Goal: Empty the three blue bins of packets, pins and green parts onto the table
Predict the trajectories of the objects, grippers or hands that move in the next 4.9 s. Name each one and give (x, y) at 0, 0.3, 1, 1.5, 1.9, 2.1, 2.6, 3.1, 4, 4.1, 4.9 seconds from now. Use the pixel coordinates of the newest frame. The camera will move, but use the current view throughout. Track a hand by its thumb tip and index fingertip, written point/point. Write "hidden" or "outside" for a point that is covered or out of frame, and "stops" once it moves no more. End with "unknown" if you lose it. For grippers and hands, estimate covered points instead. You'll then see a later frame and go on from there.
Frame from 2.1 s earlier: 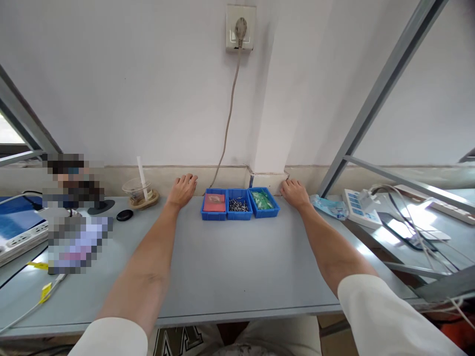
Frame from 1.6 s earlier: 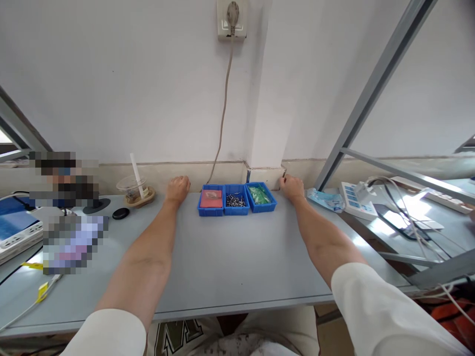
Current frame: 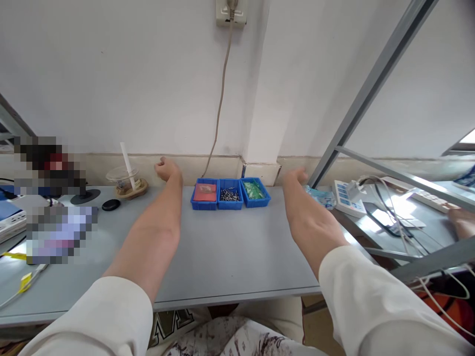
stack of red packets: (205, 193) (205, 193) (205, 193) (205, 193) (212, 191) (210, 196) (208, 198) (205, 203) (192, 196) (182, 229) (187, 233)
blue plastic bin: (205, 197) (205, 197) (205, 197) (205, 197) (209, 199) (207, 199) (206, 203) (204, 207) (201, 191) stops
left hand: (171, 155)/(174, 157) (188, 162)/(187, 162) (195, 165)/(195, 167) (218, 187)/(212, 189) (220, 192)/(215, 188) (217, 187)/(214, 189) (215, 185)/(211, 191) (216, 184)/(209, 193) (211, 171)/(199, 185) (211, 197)/(195, 210) (190, 250)/(203, 224)

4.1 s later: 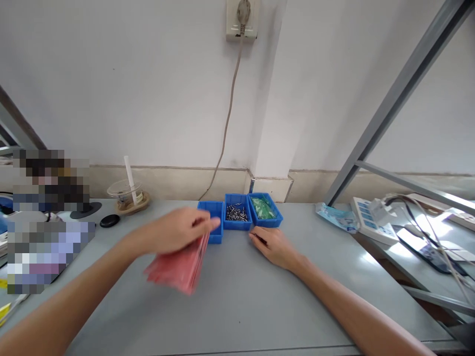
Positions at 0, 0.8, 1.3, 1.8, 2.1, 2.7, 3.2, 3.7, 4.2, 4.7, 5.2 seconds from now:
stack of red packets: (180, 264) (186, 264) (174, 252) stops
blue plastic bin: (237, 213) (237, 213) (237, 213) (240, 228) (240, 230) (243, 223) (244, 216) (242, 215) (242, 213) (239, 205) (238, 203)
pile of metal pins: (237, 214) (237, 214) (237, 214) (239, 231) (239, 232) (243, 229) (240, 228) (233, 236) (232, 251) (233, 251) (228, 245)
left hand: (216, 222)/(197, 236) (189, 284)/(205, 249) (208, 237)/(211, 230) (229, 242)/(232, 228) (227, 249)/(232, 245) (232, 257)/(238, 245) (239, 269)/(244, 256) (238, 268)/(243, 249) (239, 267)/(235, 238) (239, 267)/(235, 238) (253, 291)/(251, 252)
right hand: (251, 236)/(251, 241) (249, 237)/(245, 237) (249, 235)/(244, 218) (256, 226)/(256, 234) (251, 229)/(259, 239) (252, 227)/(252, 222) (250, 223)/(255, 214) (248, 222)/(254, 209) (247, 224)/(254, 207) (247, 224)/(251, 201) (245, 196)/(245, 202)

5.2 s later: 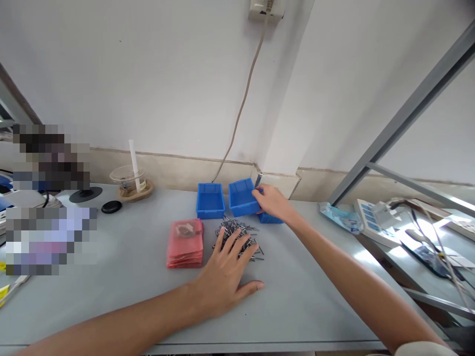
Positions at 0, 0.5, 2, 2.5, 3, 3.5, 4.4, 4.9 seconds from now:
blue plastic bin: (244, 197) (236, 200) (237, 200) (238, 204) stops
pile of metal pins: (241, 239) (241, 249) stops
bunch of green bagged parts: (280, 201) (280, 201) (280, 201) (280, 201) (277, 203) (276, 204) (274, 211) (274, 204)
left hand: (262, 285)/(260, 246) (241, 240)/(241, 222) (217, 205)/(220, 209) (216, 217)/(221, 219) (232, 233)/(232, 216) (255, 275)/(255, 241) stops
right hand: (254, 190)/(253, 196) (241, 199)/(243, 199) (241, 209)/(236, 213) (242, 220)/(237, 222) (253, 206)/(249, 197) (265, 216)/(261, 193) (266, 219)/(256, 199) (271, 205)/(263, 194)

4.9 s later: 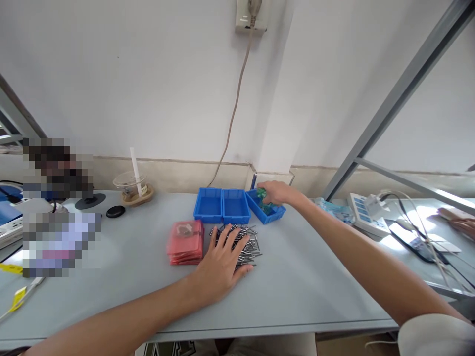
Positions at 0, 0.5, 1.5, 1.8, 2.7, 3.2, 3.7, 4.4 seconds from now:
bunch of green bagged parts: (266, 201) (278, 232) (278, 246) (276, 245) (283, 246) stops
right hand: (266, 203)/(258, 193) (280, 240)/(266, 229) (271, 270)/(275, 231) (277, 257)/(268, 232) (265, 209)/(261, 208) (264, 235)/(265, 234) (257, 208)/(251, 201) (251, 213)/(245, 208)

